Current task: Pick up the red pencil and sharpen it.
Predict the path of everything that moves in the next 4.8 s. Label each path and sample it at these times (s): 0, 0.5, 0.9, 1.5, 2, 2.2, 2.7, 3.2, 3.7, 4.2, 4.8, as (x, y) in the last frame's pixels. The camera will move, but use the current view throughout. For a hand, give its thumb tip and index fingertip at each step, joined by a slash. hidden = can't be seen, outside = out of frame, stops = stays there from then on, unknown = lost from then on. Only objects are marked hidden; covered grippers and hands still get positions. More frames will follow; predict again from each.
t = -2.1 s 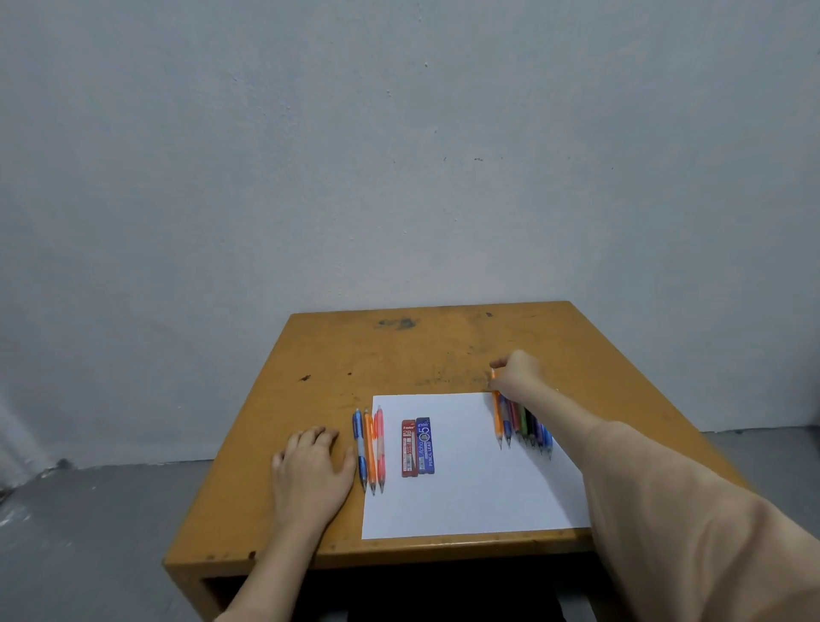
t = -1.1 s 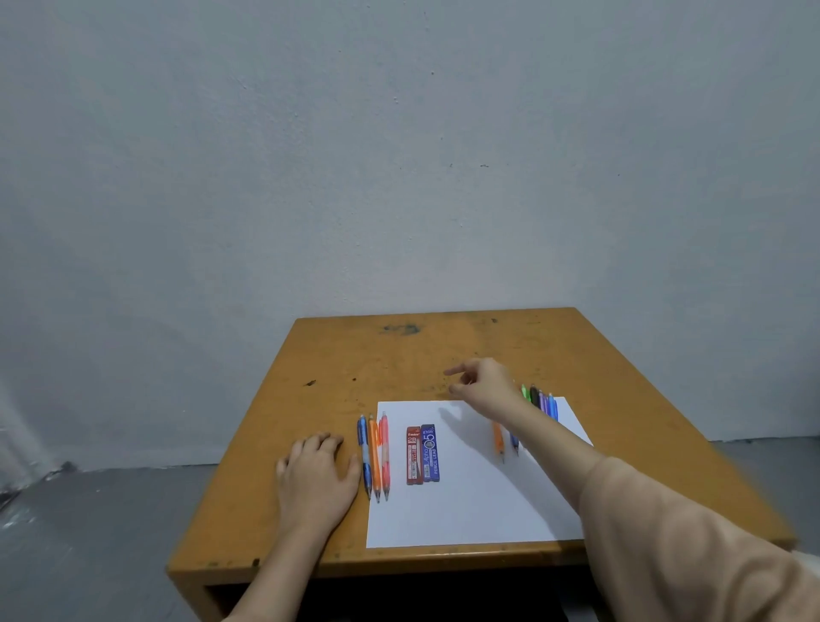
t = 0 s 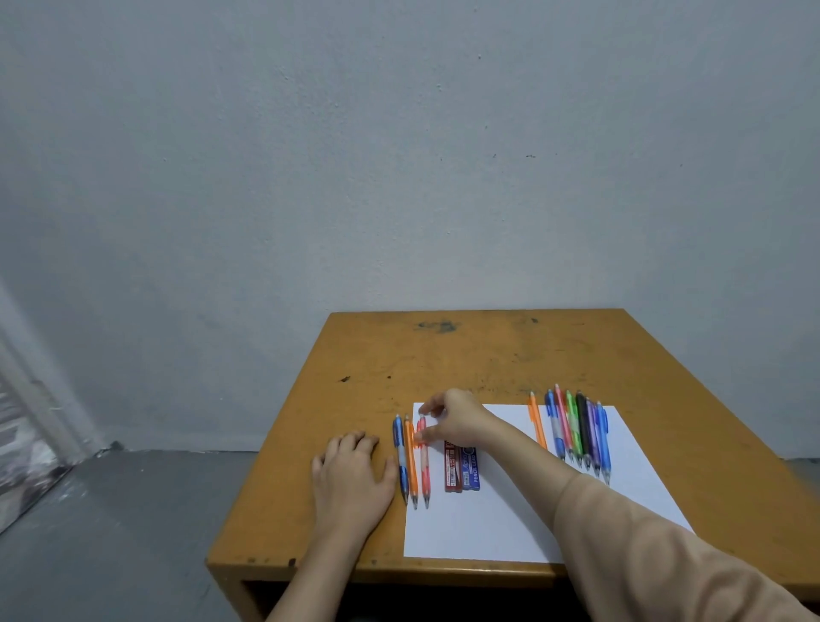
pinkish-red mechanical pencil: (424, 459) (425, 436) (445, 430) (493, 456) (484, 461) (477, 457) (451, 448) (434, 442) stops
clear pencil end cap: hidden (425, 379) (461, 370) (538, 421) (529, 434) (525, 438) (531, 413) (492, 405) (479, 418) (477, 423) (481, 424)
small white pencil eraser: hidden hidden hidden hidden hidden hidden (494, 424) (473, 404) stops
left hand: (392, 445)/(376, 422) (393, 445)/(376, 422) (394, 444)/(382, 427) (481, 485)/(472, 464) (465, 478)/(463, 464) (460, 475)/(455, 460) (433, 460)/(433, 450) (420, 452)/(418, 443) stops
right hand: (411, 434)/(421, 407) (417, 405)/(420, 377) (447, 394)/(457, 363) (509, 430)/(532, 413) (514, 437)/(526, 424) (522, 434)/(522, 428) (531, 411)/(527, 410) (495, 402)/(492, 400) (482, 416)/(479, 413) (483, 421)/(479, 417) (495, 413)/(487, 394)

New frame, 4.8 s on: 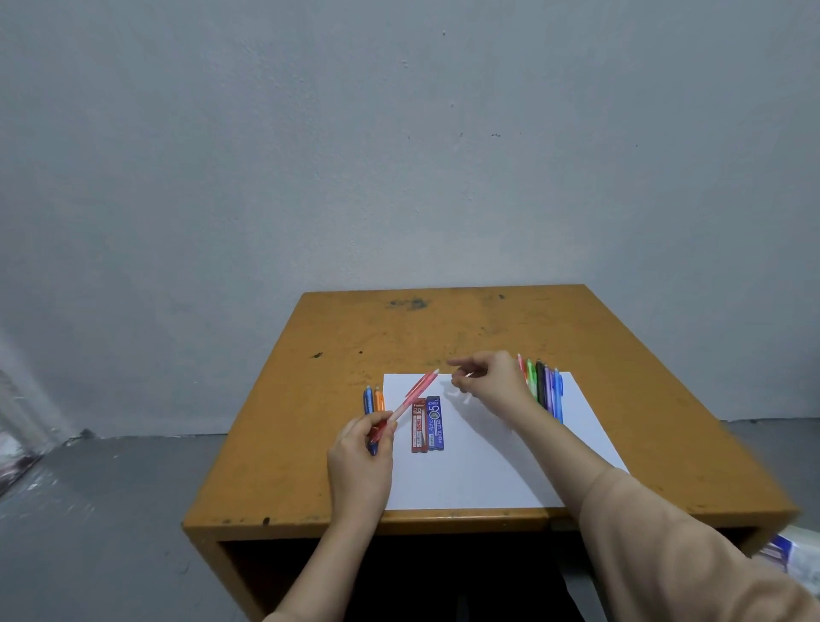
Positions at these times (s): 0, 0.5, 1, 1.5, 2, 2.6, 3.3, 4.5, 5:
pinkish-red mechanical pencil: (404, 407) (410, 409) (412, 411) (405, 408) (404, 408) (404, 408) (419, 406) (471, 423) (468, 425)
small white pencil eraser: (437, 371) (446, 377) (452, 382) (460, 380) (452, 391) stops
left hand: (390, 419)/(388, 409) (395, 422)/(392, 410) (397, 422)/(395, 411) (389, 420)/(387, 409) (391, 420)/(389, 410) (392, 421)/(390, 409) (416, 424)/(411, 415) (356, 415)/(343, 396) (359, 418)/(341, 397)
right hand: (459, 379)/(452, 363) (453, 374)/(448, 367) (455, 377)/(449, 379) (463, 378)/(459, 383) (458, 386)/(452, 392) (467, 382)/(452, 377) (424, 388)/(440, 357) (463, 397)/(468, 377) (461, 389)/(469, 373)

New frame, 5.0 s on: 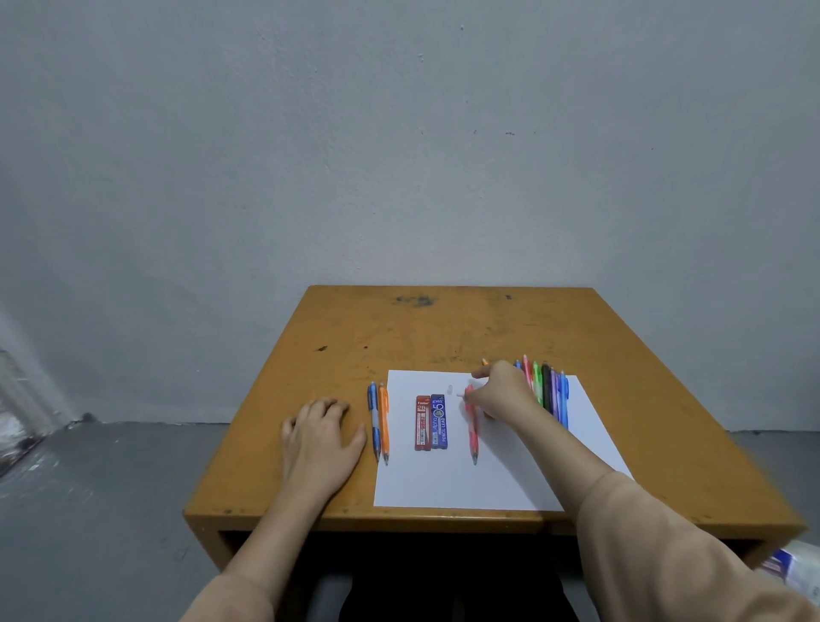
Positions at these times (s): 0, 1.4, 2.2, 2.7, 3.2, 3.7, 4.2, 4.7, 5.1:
red lead refill case: (423, 423) (417, 413) (426, 402) (430, 388) (434, 384) (446, 370) (461, 350) (447, 362) (451, 363)
left hand: (362, 413)/(345, 391) (362, 413)/(348, 394) (424, 420)/(415, 403) (416, 395)/(415, 376) (418, 384)/(419, 363) (432, 383)/(435, 362) (413, 349)/(436, 360) (392, 343)/(442, 371) (397, 345)/(448, 373)
right hand: (466, 388)/(474, 373) (418, 393)/(409, 374) (448, 391)/(437, 373) (458, 385)/(452, 368) (475, 379)/(461, 370) (454, 381)/(450, 353) (460, 363)/(446, 333) (475, 365)/(456, 304) (476, 368)/(446, 312)

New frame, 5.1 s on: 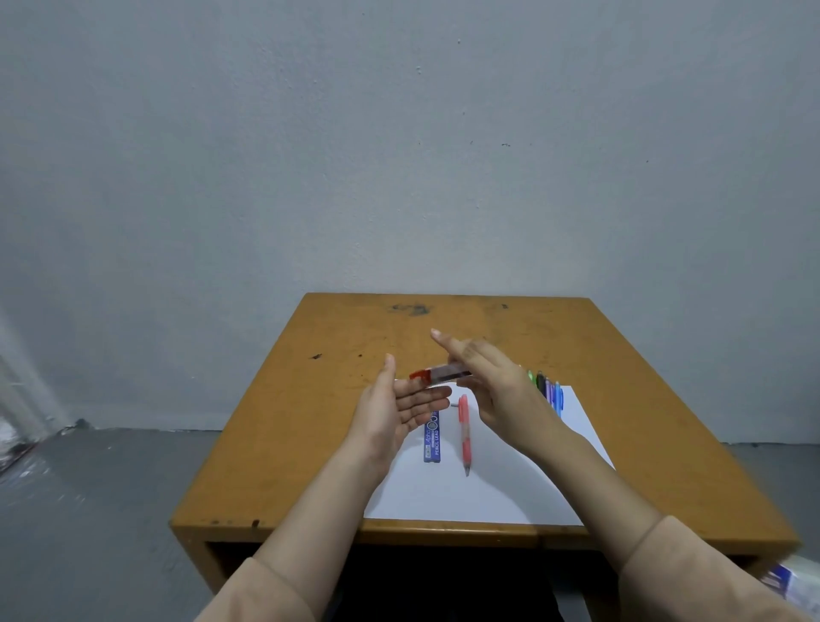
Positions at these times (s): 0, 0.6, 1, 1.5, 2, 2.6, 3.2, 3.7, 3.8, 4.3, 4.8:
red lead refill case: (443, 373) (447, 369) (449, 369) (447, 371) (445, 368) (437, 373) (450, 364) (454, 364) (452, 366) (451, 367) (454, 360)
left hand: (389, 354)/(441, 383) (393, 355)/(444, 383) (396, 356)/(447, 383) (400, 357)/(447, 383) (401, 361)/(447, 386) (402, 363)/(445, 387) (440, 386)/(436, 382) (399, 365)/(451, 381) (400, 366)/(451, 383) (399, 365)/(448, 382) (438, 379)/(442, 385)
right hand: (469, 378)/(438, 322) (478, 366)/(441, 335) (485, 367)/(442, 341) (480, 369)/(439, 343) (490, 373)/(436, 337) (477, 376)/(434, 359) (484, 372)/(446, 355) (486, 361)/(445, 351) (494, 362)/(444, 338) (489, 359)/(441, 338) (493, 366)/(450, 346)

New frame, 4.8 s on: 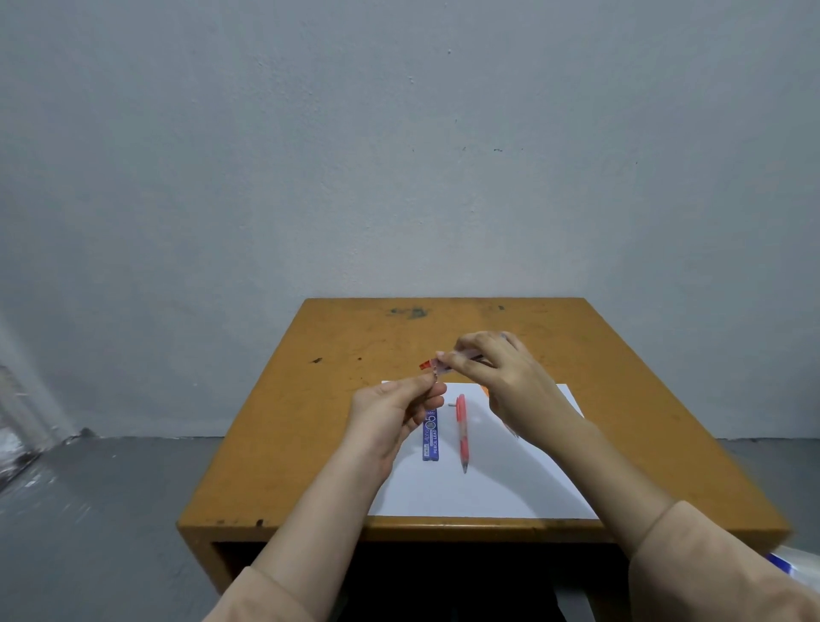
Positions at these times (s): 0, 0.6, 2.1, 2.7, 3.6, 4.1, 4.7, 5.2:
red lead refill case: (450, 360) (453, 360) (462, 356) (465, 358) (462, 365) (460, 368) (438, 379) (416, 401)
thin pencil lead: hidden hidden (437, 368) (438, 359) (420, 339) (387, 401) (337, 422) (337, 424)
left hand: (434, 379)/(438, 384) (437, 373)/(438, 376) (438, 377)/(432, 364) (426, 362)/(426, 356) (396, 329)/(394, 322) (381, 374)/(381, 370) (335, 403)/(330, 397) (335, 404)/(330, 399)
right hand: (488, 366)/(445, 347) (491, 369)/(449, 347) (505, 371)/(458, 342) (496, 371)/(465, 342) (473, 378)/(457, 347) (456, 391)/(459, 336) (432, 379)/(433, 343) (416, 393)/(420, 363)

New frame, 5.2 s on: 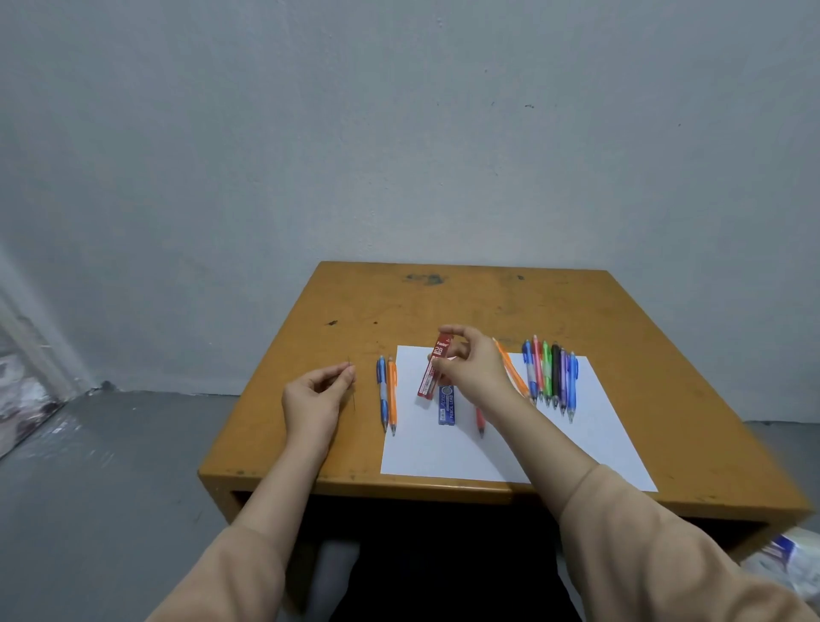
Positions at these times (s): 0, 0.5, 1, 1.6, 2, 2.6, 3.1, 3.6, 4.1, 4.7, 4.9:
pinkish-red mechanical pencil: (480, 415) (480, 415) (480, 415) (480, 415) (480, 415) (477, 386) (483, 373) (480, 370) (482, 389) (487, 403) (487, 404)
red lead refill case: (434, 365) (425, 391) (423, 397) stops
thin pencil lead: (354, 385) (353, 387) (351, 386) (352, 388) (353, 388) (353, 386) (352, 386) (355, 373) (401, 356) (428, 353) (432, 358)
left hand: (352, 365)/(347, 360) (353, 367)/(346, 360) (350, 367)/(346, 361) (352, 369)/(346, 362) (352, 369)/(348, 362) (351, 368)/(346, 361) (350, 367)/(345, 360) (352, 357)/(348, 352) (396, 341)/(395, 337) (419, 332)/(417, 328) (418, 334)/(416, 331)
right hand: (434, 358)/(438, 329) (430, 378)/(418, 351) (426, 381)/(412, 356) (434, 361)/(423, 338) (469, 351)/(462, 328) (470, 381)/(478, 367) (476, 378)/(477, 375) (472, 365)/(469, 345) (465, 376)/(459, 355) (457, 385)/(449, 361) (458, 388)/(450, 363)

